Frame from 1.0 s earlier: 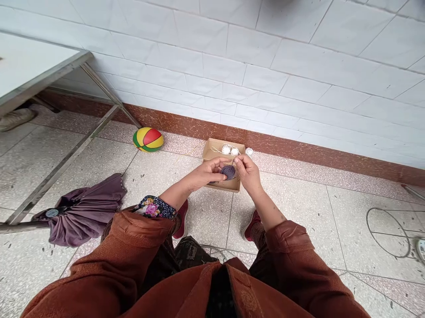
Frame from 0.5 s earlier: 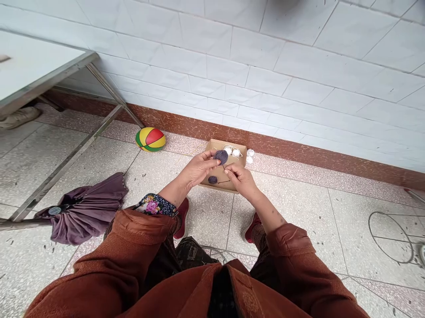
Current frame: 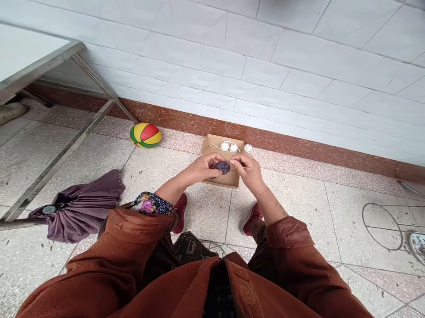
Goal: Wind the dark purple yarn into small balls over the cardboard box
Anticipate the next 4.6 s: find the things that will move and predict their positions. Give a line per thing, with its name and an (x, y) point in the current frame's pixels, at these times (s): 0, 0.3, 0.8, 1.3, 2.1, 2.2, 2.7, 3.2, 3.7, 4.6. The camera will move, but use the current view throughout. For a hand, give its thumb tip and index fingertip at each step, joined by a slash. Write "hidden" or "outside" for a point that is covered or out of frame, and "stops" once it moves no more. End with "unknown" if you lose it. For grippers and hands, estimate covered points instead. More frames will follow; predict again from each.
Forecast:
larger dark purple yarn ball: (223, 167) (227, 165) (218, 160) (220, 157) (226, 165) (222, 158) (225, 173) (219, 156) (229, 172) (228, 168)
left hand: (223, 174)/(224, 164) (223, 167)/(227, 154) (219, 167)/(219, 157) (219, 160)/(222, 150) (223, 168)/(229, 151) (220, 161)/(224, 148) (224, 177)/(230, 157) (222, 161)/(223, 152) (229, 178)/(235, 154) (228, 174)/(233, 157)
right hand: (230, 159)/(230, 165) (229, 159)/(228, 164) (221, 171)/(220, 174) (225, 163)/(226, 169) (229, 159)/(229, 166) (224, 164)/(225, 170) (226, 164)/(226, 169) (224, 167)/(223, 171) (231, 159)/(232, 164) (229, 161)/(229, 166)

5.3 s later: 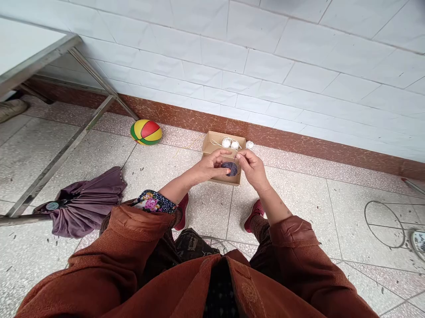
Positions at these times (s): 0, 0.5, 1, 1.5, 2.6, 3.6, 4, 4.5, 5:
larger dark purple yarn ball: (230, 169) (222, 155) (232, 170) (223, 156) (226, 161) (226, 169) (233, 178) (226, 169) (227, 169)
left hand: (231, 172)/(235, 157) (225, 159)/(226, 152) (231, 174)/(238, 153) (224, 160)/(226, 154) (229, 167)/(229, 158) (231, 175)/(233, 167) (232, 186)/(238, 161) (230, 175)/(226, 163) (226, 177)/(228, 160)
right hand: (235, 155)/(235, 161) (225, 166)/(225, 171) (232, 158)/(233, 163) (224, 169)/(224, 173) (229, 170)/(230, 172) (234, 185)/(234, 187) (236, 164)/(237, 169) (227, 184)/(227, 185) (231, 173)/(231, 178)

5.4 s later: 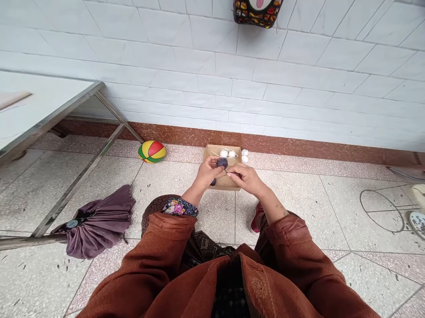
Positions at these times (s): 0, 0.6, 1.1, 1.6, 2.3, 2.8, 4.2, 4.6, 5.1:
larger dark purple yarn ball: (222, 163) (222, 158) (230, 172) (219, 163) (219, 162) (229, 158) (219, 148) (227, 161) (215, 147)
left hand: (226, 167)/(220, 160) (223, 164)/(218, 156) (229, 180)/(228, 169) (222, 168)/(216, 161) (220, 165)/(216, 159) (230, 164)/(229, 155) (220, 150)/(217, 145) (228, 164)/(227, 157) (216, 149)/(212, 146)
right hand: (226, 173)/(226, 176) (227, 168)/(226, 172) (232, 161)/(232, 163) (221, 178)/(221, 182) (222, 173)/(223, 178) (233, 149)/(233, 154) (217, 167)/(215, 171) (230, 150)/(228, 156) (216, 167)/(214, 169)

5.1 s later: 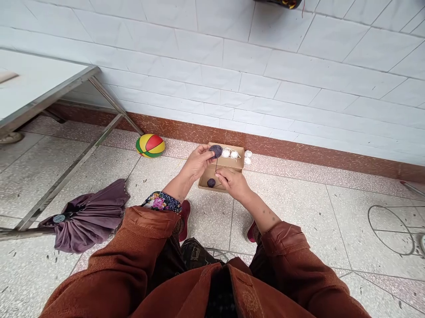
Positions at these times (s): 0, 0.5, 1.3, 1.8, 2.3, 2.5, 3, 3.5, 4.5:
larger dark purple yarn ball: (216, 151) (230, 169) (228, 169) (222, 159) (229, 170) (221, 158) (225, 168) (221, 160) (224, 161)
left hand: (216, 154)/(212, 150) (227, 173)/(229, 165) (229, 174)/(228, 164) (222, 164)/(221, 154) (226, 175)/(230, 160) (221, 163)/(224, 153) (226, 177)/(229, 159) (223, 164)/(224, 155) (224, 165)/(224, 157)
right hand: (215, 174)/(213, 176) (234, 160)/(232, 164) (235, 159)/(233, 162) (223, 171)/(221, 174) (233, 161)/(232, 167) (226, 168)/(225, 173) stops

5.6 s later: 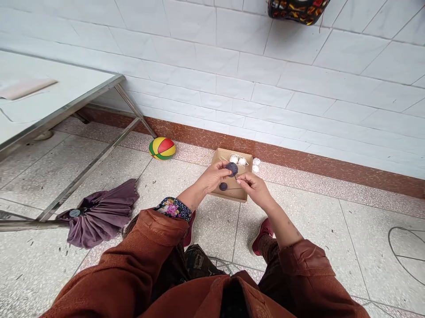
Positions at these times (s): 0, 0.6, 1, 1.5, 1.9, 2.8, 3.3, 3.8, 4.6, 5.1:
larger dark purple yarn ball: (231, 169) (233, 170) (233, 175) (232, 169) (238, 186) (240, 183) (235, 170) (241, 184) (240, 184) (234, 171)
smaller dark purple yarn ball: (223, 186) (236, 191) stops
left hand: (232, 174)/(231, 166) (232, 176)/(236, 163) (237, 185)/(235, 174) (233, 174)/(234, 165) (238, 191)/(243, 175) (239, 190)/(244, 173) (236, 176)/(237, 167) (240, 191)/(247, 171) (238, 192)/(247, 169) (235, 175)/(236, 169)
right hand: (236, 180)/(236, 184) (240, 174)/(239, 179) (235, 182)/(232, 185) (237, 179)/(234, 182) (243, 173)/(241, 178) (243, 173)/(243, 178) (239, 179)/(238, 183) (244, 172)/(243, 177) (243, 173)/(243, 178) (240, 177)/(240, 181)

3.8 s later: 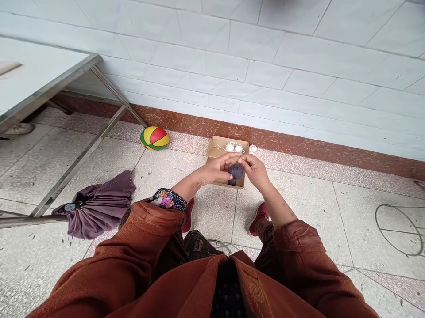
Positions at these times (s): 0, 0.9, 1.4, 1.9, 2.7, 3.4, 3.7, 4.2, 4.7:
larger dark purple yarn ball: (235, 171) (235, 172) (228, 159) (237, 175) (234, 169) (235, 160) (233, 164) (236, 161) (237, 169)
left hand: (234, 179)/(242, 159) (233, 180)/(242, 156) (229, 162)/(230, 157) (234, 181)/(243, 159) (235, 174)/(235, 163) (237, 162)/(236, 157) (238, 171)/(236, 163) (237, 166)/(237, 157) (239, 173)/(239, 158)
right hand: (238, 160)/(238, 165) (237, 160)/(238, 166) (234, 164)/(234, 168) (236, 162)/(236, 166) (238, 162)/(238, 166) (235, 171)/(235, 175) (237, 166)/(239, 171) (237, 166)/(238, 171) (244, 157)/(244, 163)

